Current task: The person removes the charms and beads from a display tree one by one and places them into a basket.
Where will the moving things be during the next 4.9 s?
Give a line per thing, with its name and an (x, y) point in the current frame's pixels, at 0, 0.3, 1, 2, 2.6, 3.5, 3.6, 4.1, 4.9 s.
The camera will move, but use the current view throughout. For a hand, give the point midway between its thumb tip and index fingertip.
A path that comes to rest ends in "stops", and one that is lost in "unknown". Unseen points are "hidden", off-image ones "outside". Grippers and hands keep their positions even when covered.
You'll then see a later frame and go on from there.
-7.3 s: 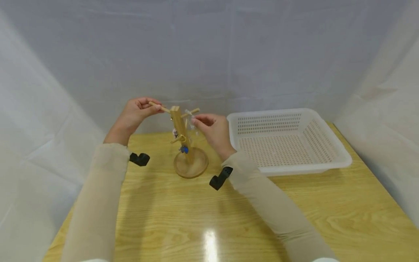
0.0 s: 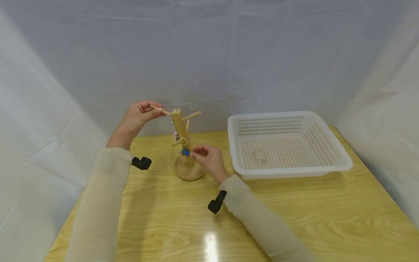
right hand: (187, 152) (184, 153) (182, 153) (184, 152) (184, 154) (182, 158) (181, 157) (178, 155) (176, 151)

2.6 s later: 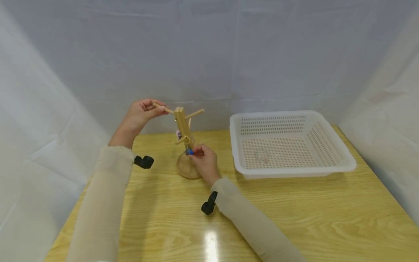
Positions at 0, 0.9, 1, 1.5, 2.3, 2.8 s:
blue charm keychain: (189, 149) (186, 151) (186, 151) (183, 150) (180, 147) (184, 147)
right hand: (186, 153) (184, 156) (183, 156) (180, 153) (178, 149) (182, 148)

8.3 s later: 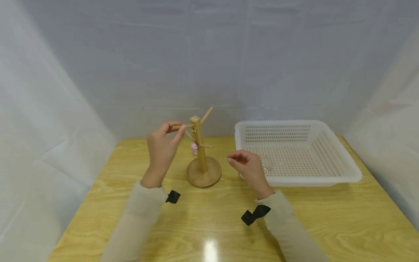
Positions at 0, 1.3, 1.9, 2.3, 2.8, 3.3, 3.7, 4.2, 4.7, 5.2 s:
pink charm keychain: (194, 145) (194, 145) (194, 145) (194, 145) (194, 145) (194, 145) (204, 152) (204, 152) (206, 152) (204, 155)
left hand: (179, 126) (183, 130) (181, 135) (178, 141) (180, 147) stops
right hand: (222, 158) (218, 164) (218, 164) (215, 165) (209, 166) (202, 159) (199, 158) (198, 158) (199, 158) (198, 162)

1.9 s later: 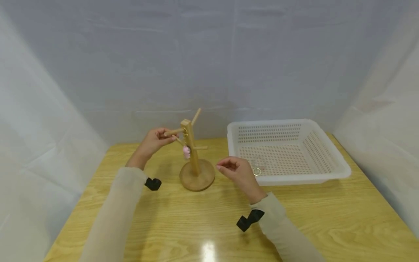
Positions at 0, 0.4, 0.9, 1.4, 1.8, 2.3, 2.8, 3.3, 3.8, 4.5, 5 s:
pink charm keychain: (187, 149) (187, 149) (187, 149) (187, 149) (196, 154) (196, 154) (197, 154) (196, 157) (198, 156) (202, 151) (206, 149)
left hand: (173, 137) (170, 144) (172, 149) stops
right hand: (211, 166) (208, 167) (203, 168) (196, 161) (192, 160) stops

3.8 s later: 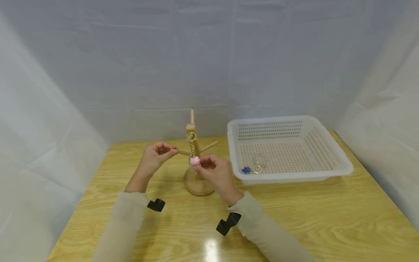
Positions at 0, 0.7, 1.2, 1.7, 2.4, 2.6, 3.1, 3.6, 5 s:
pink charm keychain: (194, 157) (196, 154) (197, 154) (198, 157) (221, 157) (231, 153) (253, 144) (267, 138) hidden
right hand: (190, 164) (190, 162) (190, 161) (192, 163) (212, 164) (223, 160) (245, 148) (258, 142) (256, 146)

